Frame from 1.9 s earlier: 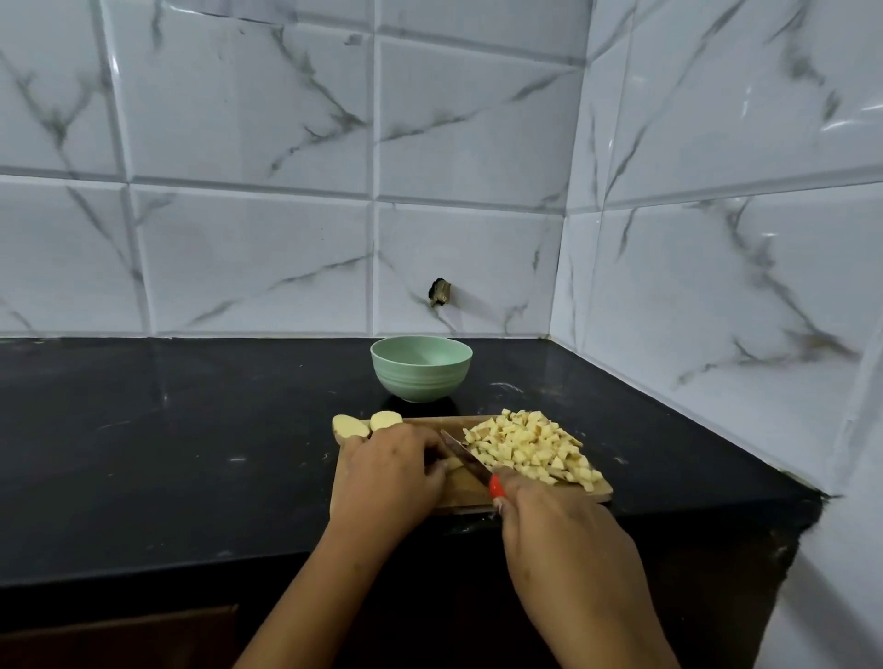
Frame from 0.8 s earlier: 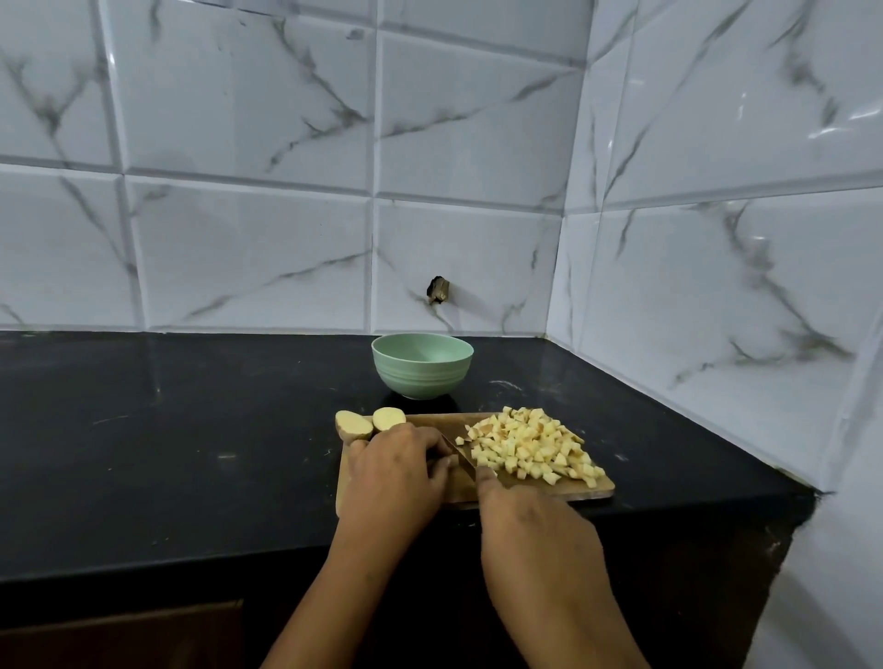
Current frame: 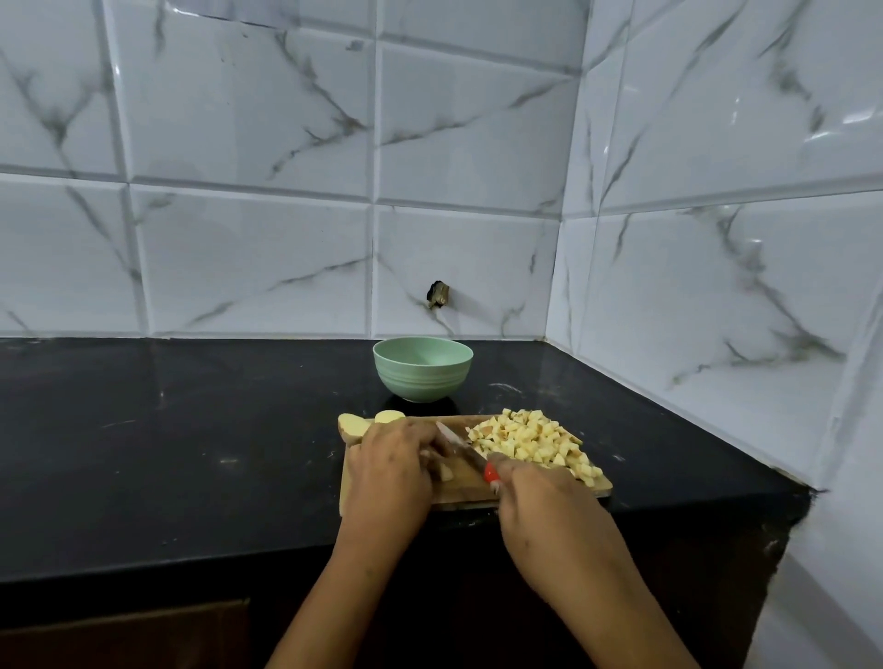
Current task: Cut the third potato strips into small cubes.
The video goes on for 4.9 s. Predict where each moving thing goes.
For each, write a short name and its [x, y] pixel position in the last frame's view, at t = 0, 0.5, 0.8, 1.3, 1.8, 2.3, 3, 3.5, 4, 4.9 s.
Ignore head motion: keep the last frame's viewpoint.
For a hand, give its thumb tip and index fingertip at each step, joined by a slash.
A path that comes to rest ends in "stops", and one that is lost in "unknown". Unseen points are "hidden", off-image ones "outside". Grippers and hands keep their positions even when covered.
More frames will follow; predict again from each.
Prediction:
red-handled knife: [477, 461] [465, 474] [457, 467] [454, 479] [491, 465] [498, 470] [475, 467] [469, 460] [470, 464] [463, 461]
left hand: [420, 450]/[451, 441] [443, 453]/[445, 438] [443, 461]/[446, 444] [442, 456]/[441, 440] [423, 462]/[423, 442] [470, 472]/[472, 456] [458, 439]/[457, 432] [455, 439]/[454, 430] [448, 442]/[451, 433] [448, 443]/[443, 439]
right hand: [504, 465]/[480, 429] [482, 475]/[468, 445] [467, 475]/[452, 444] [470, 489]/[449, 465] [506, 464]/[487, 440] [512, 462]/[495, 438] [502, 492]/[479, 431] [498, 475]/[472, 432] [493, 470]/[473, 423] [487, 475]/[463, 426]

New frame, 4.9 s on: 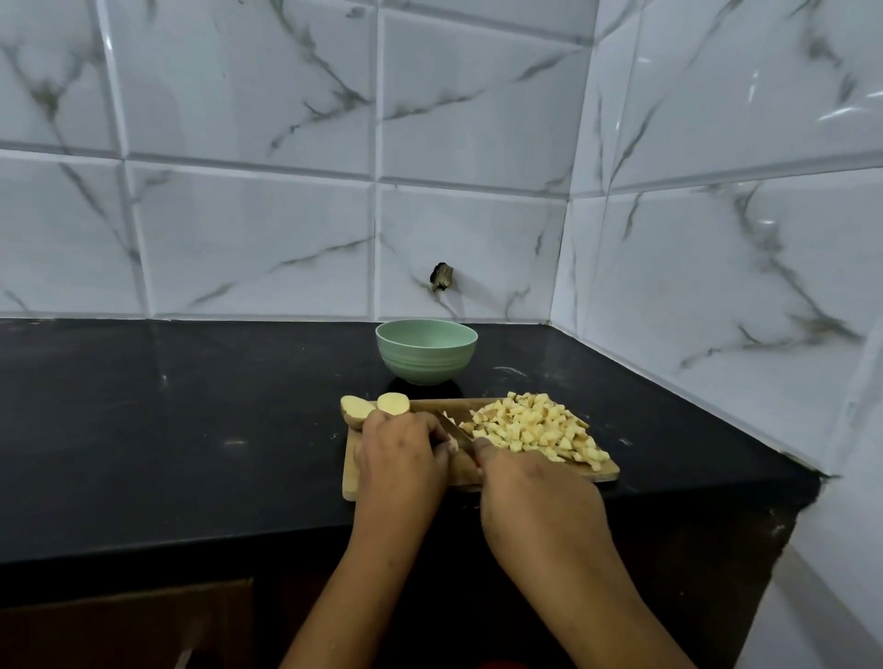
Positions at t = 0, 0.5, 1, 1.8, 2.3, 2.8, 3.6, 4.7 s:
red-handled knife: [468, 444] [465, 451] [454, 461] [525, 453] [511, 453] [475, 459] [456, 457] [444, 450]
bunch of potato strips: [453, 444] [450, 444] [441, 448] [428, 461] [436, 446] [445, 447] [439, 447] [431, 449]
left hand: [452, 426]/[447, 422] [446, 427]/[448, 418] [436, 430]/[437, 427] [414, 412]/[442, 400] [449, 428]/[442, 415] [443, 430]/[445, 420] [439, 431]/[438, 423] [429, 444]/[427, 432]
right hand: [493, 458]/[469, 408] [495, 467]/[476, 431] [490, 490]/[473, 458] [555, 445]/[523, 440] [521, 446]/[501, 438] [486, 456]/[476, 415] [488, 479]/[468, 423] [476, 466]/[455, 427]

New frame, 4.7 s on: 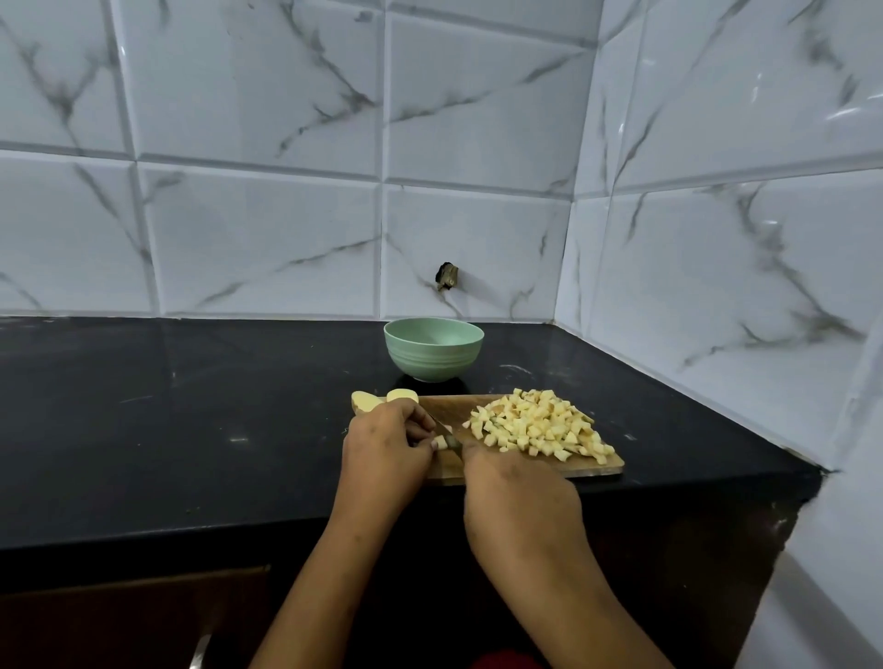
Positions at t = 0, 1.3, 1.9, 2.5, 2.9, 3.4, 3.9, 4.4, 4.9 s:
red-handled knife: [454, 443] [446, 451] [529, 432] [541, 440] [562, 425] [542, 420] [570, 429] [498, 444] [525, 419]
potato half: [403, 397] [403, 397] [404, 399] [406, 400] [409, 398] [414, 396] [443, 417] [446, 431] [448, 425]
left hand: [438, 438]/[437, 426] [427, 437]/[429, 428] [465, 401]/[467, 391] [422, 407]/[428, 379] [415, 380]/[451, 372] [424, 394]/[426, 377] [451, 393]/[454, 387] [470, 447]/[453, 411] [470, 424]/[449, 395]
right hand: [485, 458]/[464, 421] [477, 469]/[453, 419] [544, 427]/[526, 410] [565, 431]/[537, 429] [588, 414]/[560, 412] [568, 415]/[542, 406] [587, 421]/[564, 414] [519, 438]/[496, 417] [541, 412]/[525, 396]

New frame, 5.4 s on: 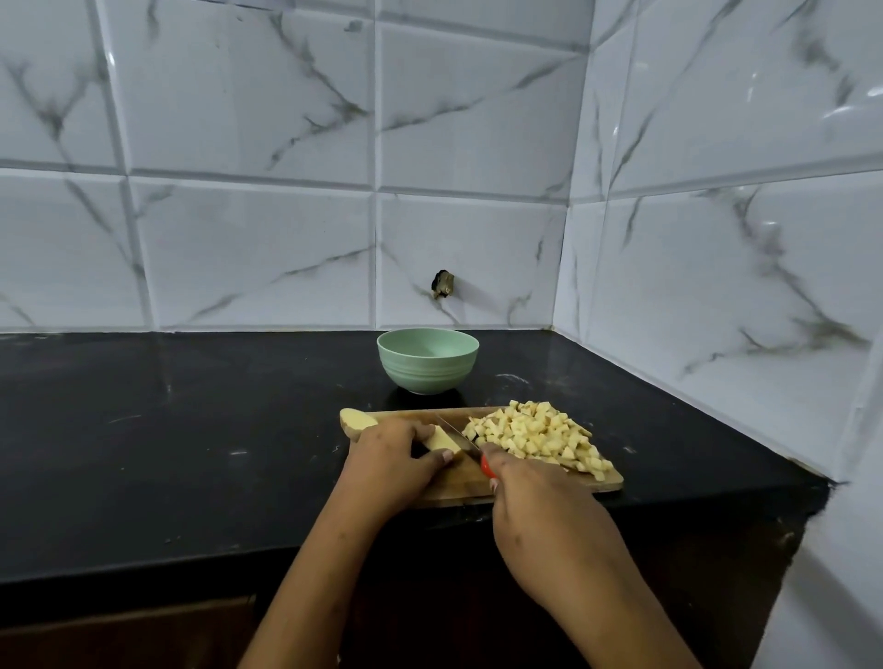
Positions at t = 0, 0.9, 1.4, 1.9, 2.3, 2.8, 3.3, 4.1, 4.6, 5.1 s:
red-handled knife: [476, 455] [452, 437] [495, 451] [468, 454] [453, 446] [468, 450] [435, 443] [455, 455] [435, 447] [463, 477]
potato half: [440, 441] [439, 441] [442, 443] [442, 444] [439, 442] [438, 443] [431, 445] [433, 450] [427, 452] [420, 448]
left hand: [450, 443]/[433, 417] [455, 442]/[440, 421] [454, 444]/[435, 420] [453, 445]/[436, 420] [449, 444]/[437, 424] [447, 445]/[433, 431] [435, 444]/[434, 434] [434, 440]/[434, 433] [420, 438]/[424, 428] [417, 434]/[421, 437]
right hand: [498, 468]/[478, 404] [477, 452]/[447, 419] [509, 448]/[483, 421] [496, 460]/[462, 409] [488, 477]/[453, 428] [491, 442]/[463, 408] [468, 467]/[438, 433] [478, 455]/[451, 419] [483, 465]/[440, 420] [489, 481]/[464, 437]

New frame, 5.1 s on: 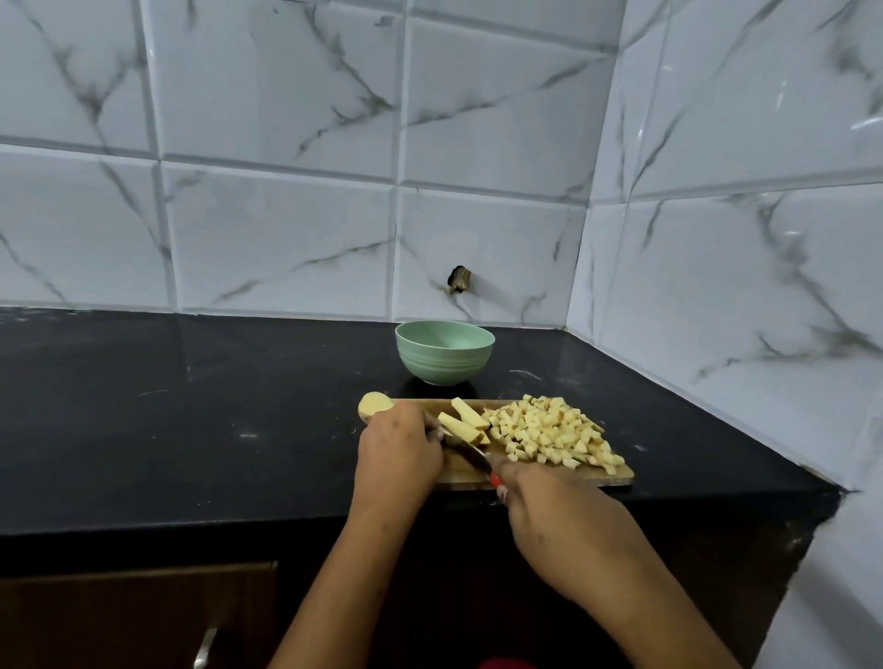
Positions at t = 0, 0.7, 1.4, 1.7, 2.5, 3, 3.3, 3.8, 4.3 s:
red-handled knife: [479, 462] [528, 431] [527, 450] [529, 448] [564, 438] [549, 452] [526, 461] [512, 453] [520, 449]
pale potato strip: hidden hidden [436, 411] [452, 405] [472, 436] [453, 423] [459, 433] [472, 438] [479, 439]
left hand: [434, 420]/[437, 423] [510, 442]/[486, 381] [441, 421]/[458, 408] [455, 406]/[496, 375] [475, 428]/[461, 427] [458, 410]/[443, 416] [468, 426]/[460, 414] [472, 428]/[474, 421] [472, 433]/[474, 429]
right hand: [504, 467]/[480, 424] [548, 437]/[524, 409] [545, 454]/[524, 426] [548, 454]/[531, 399] [581, 458]/[564, 407] [568, 469]/[551, 418] [545, 469]/[530, 423] [543, 468]/[526, 410] [546, 453]/[528, 401]

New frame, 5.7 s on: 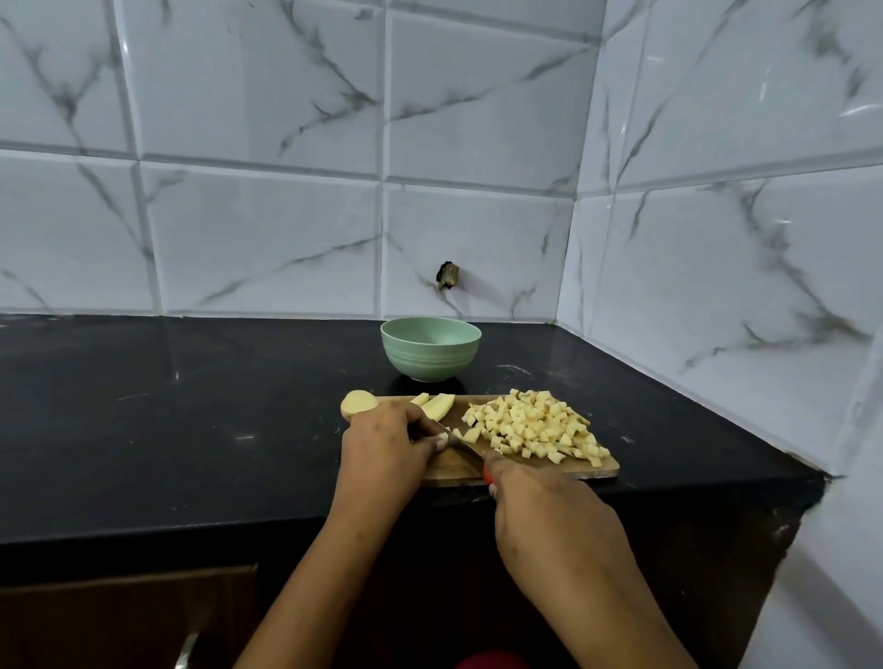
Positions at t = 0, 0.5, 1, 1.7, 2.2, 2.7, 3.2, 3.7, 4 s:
red-handled knife: [473, 458] [466, 462] [467, 462] [549, 433] [544, 432] [518, 458] [504, 454] [502, 443] [498, 465]
potato strip with skin: [440, 407] [440, 407] [440, 407] [443, 407] [445, 408] [437, 395] [453, 438] [443, 444] [455, 448]
left hand: [446, 429]/[442, 427] [439, 433]/[443, 429] [433, 432]/[438, 429] [470, 424]/[481, 417] [455, 399]/[452, 385] [449, 383]/[453, 366] [454, 435]/[462, 421] [413, 425]/[417, 413] [446, 424]/[450, 414]
right hand: [502, 473]/[484, 412] [494, 476]/[470, 417] [493, 476]/[470, 421] [566, 430]/[545, 409] [564, 428]/[540, 408] [538, 455]/[513, 434] [523, 449]/[504, 414] [523, 441]/[505, 408] [518, 460]/[497, 423]

